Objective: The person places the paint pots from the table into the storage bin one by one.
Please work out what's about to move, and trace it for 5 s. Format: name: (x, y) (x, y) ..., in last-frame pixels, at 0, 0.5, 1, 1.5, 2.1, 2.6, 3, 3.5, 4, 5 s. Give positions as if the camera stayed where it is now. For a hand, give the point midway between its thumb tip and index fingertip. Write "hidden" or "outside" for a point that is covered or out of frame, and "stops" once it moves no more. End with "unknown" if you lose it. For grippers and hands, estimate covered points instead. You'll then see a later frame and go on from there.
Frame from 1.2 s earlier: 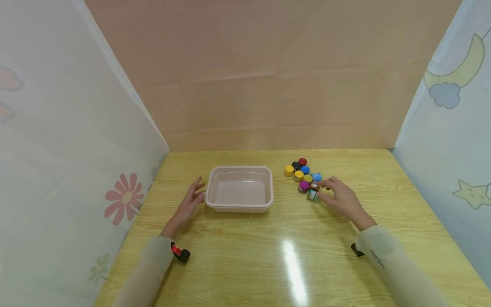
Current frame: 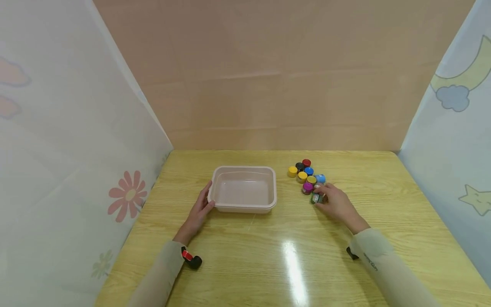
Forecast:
pale pink plastic storage bin: (243, 189) (243, 189) (243, 189) (244, 190) (250, 189) (256, 189) stops
green paint pot: (316, 198) (317, 200) (317, 196) (309, 187) (291, 181) (277, 177) (267, 175) (255, 173) (246, 174) (241, 181)
left hand: (215, 192) (215, 193) (216, 193) (216, 193) (223, 193) (228, 193) stops
right hand: (320, 201) (320, 202) (320, 197) (312, 189) (292, 182) (279, 178) (268, 176) (255, 174) (246, 175) (241, 182)

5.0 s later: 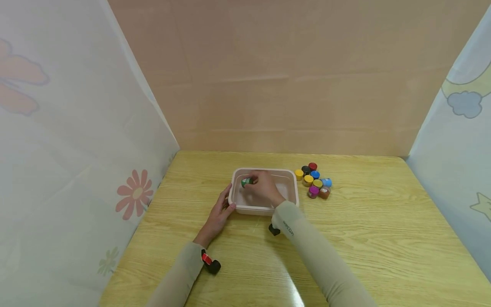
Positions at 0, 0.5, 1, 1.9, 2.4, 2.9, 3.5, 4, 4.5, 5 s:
right hand: (247, 183) (248, 186) (248, 187) (248, 185) (248, 185) (260, 178) (314, 175) (333, 184) (333, 188) (331, 189)

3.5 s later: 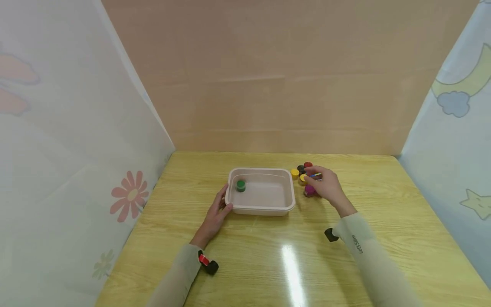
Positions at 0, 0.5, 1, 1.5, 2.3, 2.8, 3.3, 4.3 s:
brown paint pot: (320, 192) (320, 192) (320, 192) (320, 193) (320, 194) (320, 194) (320, 195) (321, 181)
right hand: (310, 174) (329, 183) (329, 186) (327, 188) (326, 190) (326, 191) (327, 192) (328, 178)

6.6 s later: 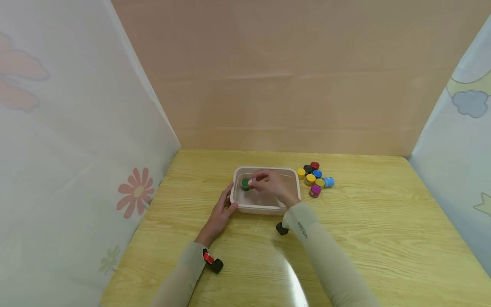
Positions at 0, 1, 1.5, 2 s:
brown paint pot: (252, 183) (246, 192) stops

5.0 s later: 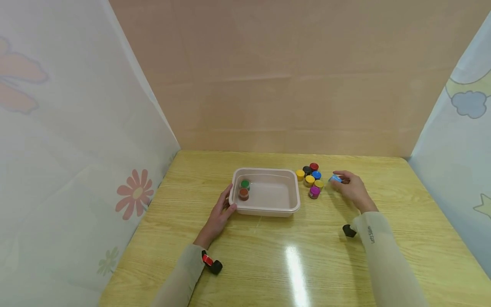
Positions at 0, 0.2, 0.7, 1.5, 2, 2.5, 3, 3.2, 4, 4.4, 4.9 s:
light blue paint pot: (335, 180) (336, 177) (333, 170) (318, 169) (305, 171) (290, 174) (275, 180) (270, 183) (246, 195) (245, 198) (245, 201)
right hand: (339, 177) (340, 174) (339, 167) (322, 164) (308, 169) (293, 173) (279, 180) (273, 183) (249, 197) (247, 202) (247, 202)

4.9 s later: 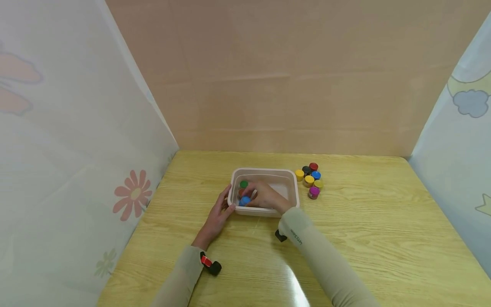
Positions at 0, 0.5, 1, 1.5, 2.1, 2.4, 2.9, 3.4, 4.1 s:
right hand: (246, 203) (245, 204) (245, 203) (262, 187) (309, 181) (318, 185) (317, 191) (316, 196) (319, 188)

